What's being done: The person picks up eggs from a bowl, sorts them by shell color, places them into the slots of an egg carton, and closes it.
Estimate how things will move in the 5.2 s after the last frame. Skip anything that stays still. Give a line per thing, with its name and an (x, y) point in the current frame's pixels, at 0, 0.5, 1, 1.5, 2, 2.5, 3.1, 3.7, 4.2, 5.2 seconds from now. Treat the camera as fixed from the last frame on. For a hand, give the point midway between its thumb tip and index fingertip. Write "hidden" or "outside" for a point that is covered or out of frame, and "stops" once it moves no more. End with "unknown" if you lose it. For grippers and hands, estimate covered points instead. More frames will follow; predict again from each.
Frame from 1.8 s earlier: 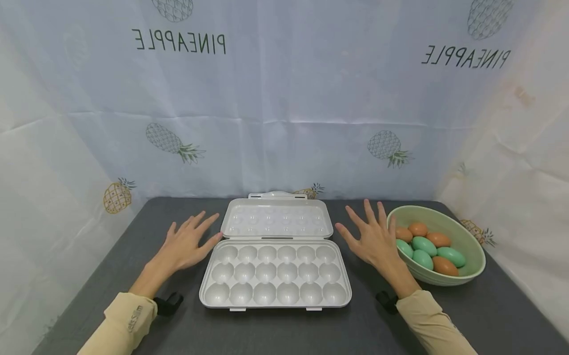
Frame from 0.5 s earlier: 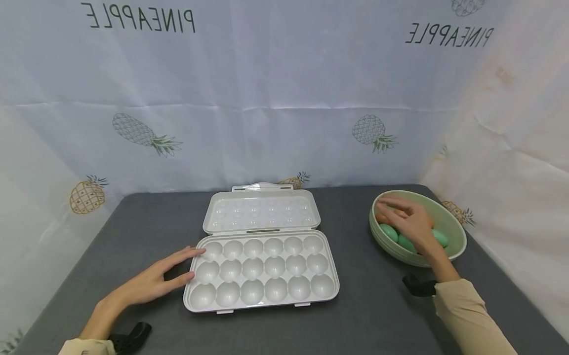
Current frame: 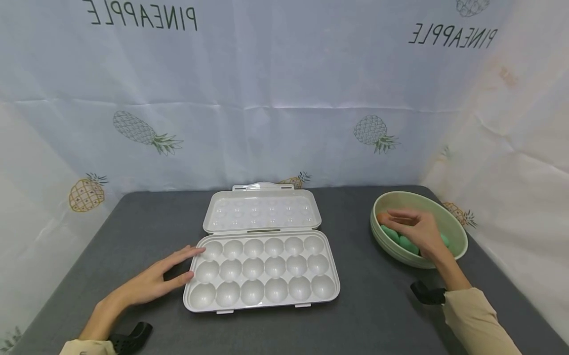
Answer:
green egg: (389, 234) (389, 234) (390, 231) (388, 229) (396, 214) (358, 198) (234, 223) (218, 242) (211, 249) (211, 248)
right hand: (389, 219) (389, 228) (390, 233) (388, 228) (397, 212) (357, 195) (229, 224) (208, 243) (202, 251) (203, 245)

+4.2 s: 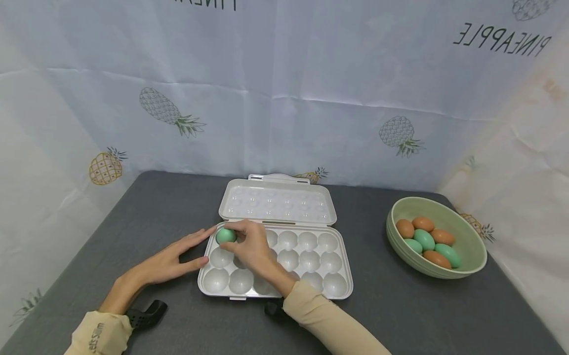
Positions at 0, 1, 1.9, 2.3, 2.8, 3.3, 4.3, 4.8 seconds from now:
right hand: (218, 238) (219, 233) (337, 206) (401, 209) (433, 218) (435, 231) (424, 240) (425, 234)

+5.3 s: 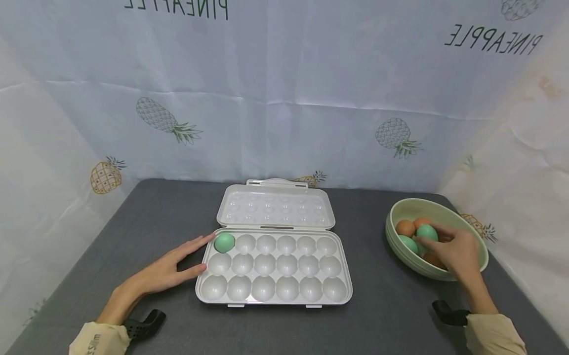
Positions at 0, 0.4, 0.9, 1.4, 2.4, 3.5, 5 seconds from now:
green egg: (427, 235) (429, 232) (434, 217) (378, 209) (298, 225) (250, 238) (245, 242)
right hand: (426, 234) (431, 229) (435, 216) (380, 207) (294, 226) (244, 239) (238, 244)

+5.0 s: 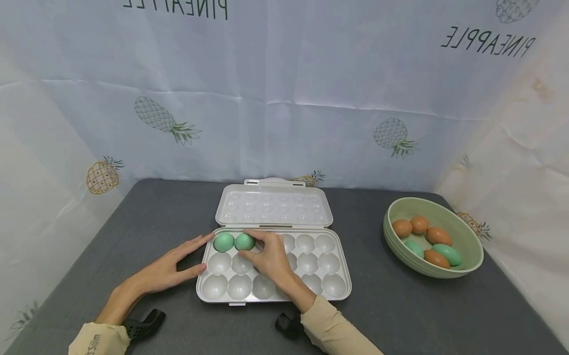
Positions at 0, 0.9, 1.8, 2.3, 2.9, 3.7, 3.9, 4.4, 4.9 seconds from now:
green egg: (414, 248) (414, 248) (414, 248) (414, 248) (413, 247) (412, 245) (412, 244) (415, 238) (415, 234)
right hand: (237, 244) (255, 242) (360, 229) (415, 225) (411, 239) (416, 244) (416, 244) (411, 238) (414, 233)

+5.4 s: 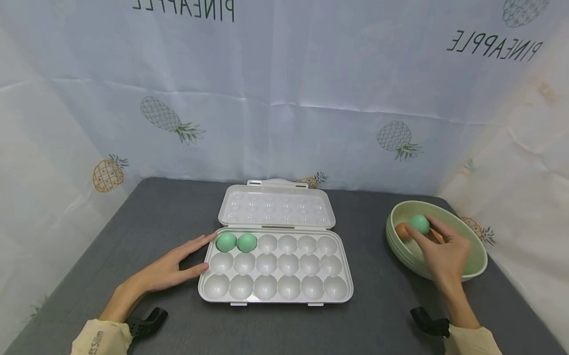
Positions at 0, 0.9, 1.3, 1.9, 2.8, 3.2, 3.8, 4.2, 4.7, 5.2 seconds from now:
green egg: (420, 226) (368, 217) (329, 218) (288, 230) (265, 240) stops
right hand: (420, 222) (367, 214) (327, 218) (281, 230) (258, 242) (259, 243) (259, 244) (260, 243) (262, 244) (288, 247)

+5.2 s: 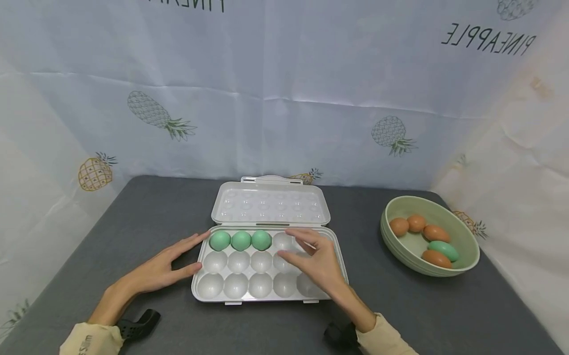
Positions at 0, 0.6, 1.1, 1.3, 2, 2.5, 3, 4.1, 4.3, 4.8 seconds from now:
green egg: (443, 250) (443, 250) (443, 250) (443, 250) (443, 250) (443, 250) (437, 248) (439, 242) (442, 239) (446, 224)
right hand: (283, 245) (358, 230) (412, 228) (427, 232) (441, 242) (446, 245) (444, 248) (442, 243) (445, 239) (449, 221)

